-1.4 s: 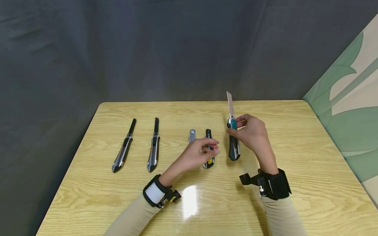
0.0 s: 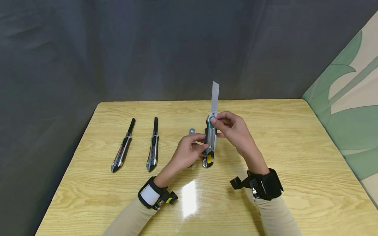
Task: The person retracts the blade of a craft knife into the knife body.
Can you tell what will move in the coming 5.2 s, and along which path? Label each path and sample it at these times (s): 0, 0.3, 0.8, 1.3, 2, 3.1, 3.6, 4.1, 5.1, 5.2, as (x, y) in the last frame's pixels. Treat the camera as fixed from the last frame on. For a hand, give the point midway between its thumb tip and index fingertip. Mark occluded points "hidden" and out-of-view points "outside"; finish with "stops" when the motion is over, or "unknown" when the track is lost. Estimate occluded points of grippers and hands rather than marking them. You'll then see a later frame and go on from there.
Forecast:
right hand: (217, 120) (218, 119) (219, 120) (219, 122) (217, 124) (216, 125) stops

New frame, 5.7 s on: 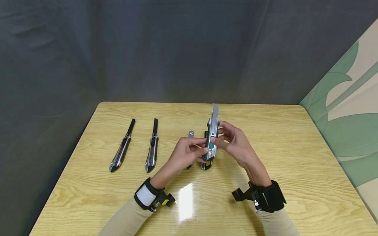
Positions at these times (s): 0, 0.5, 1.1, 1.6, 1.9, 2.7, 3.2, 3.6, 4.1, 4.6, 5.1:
teal and silver craft knife: (211, 136) (212, 137) (211, 135) (212, 135) (212, 136) (211, 137) (211, 137) (216, 138) (223, 143) (221, 149) (221, 149)
left hand: (214, 145) (214, 145) (213, 143) (214, 142) (214, 143) (214, 145) (215, 145) (216, 147) (203, 143) (188, 136) (178, 135)
right hand: (216, 132) (215, 133) (215, 132) (214, 132) (214, 134) (213, 136) (214, 137) (220, 134) (228, 139) (227, 144) (227, 144)

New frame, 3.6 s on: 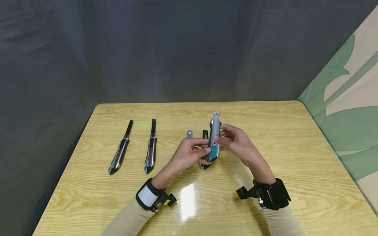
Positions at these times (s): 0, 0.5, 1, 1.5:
teal and silver craft knife: (214, 137) (222, 142) (220, 147) (220, 148)
left hand: (215, 146) (202, 143) (186, 136) (176, 135)
right hand: (219, 133) (226, 138) (226, 142) (226, 142)

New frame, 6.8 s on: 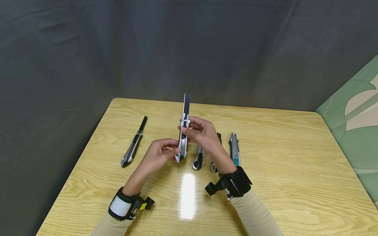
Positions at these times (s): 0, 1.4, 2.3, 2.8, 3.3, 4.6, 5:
right hand: (186, 124) (186, 133) (187, 131) (186, 133) (186, 135) (184, 138) (185, 139)

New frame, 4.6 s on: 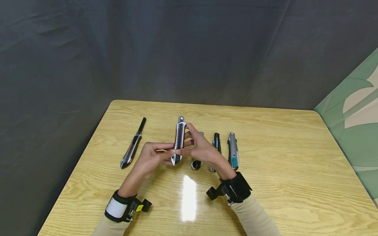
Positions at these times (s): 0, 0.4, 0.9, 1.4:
black and silver craft knife: (178, 140) (177, 143) (177, 147) (178, 150)

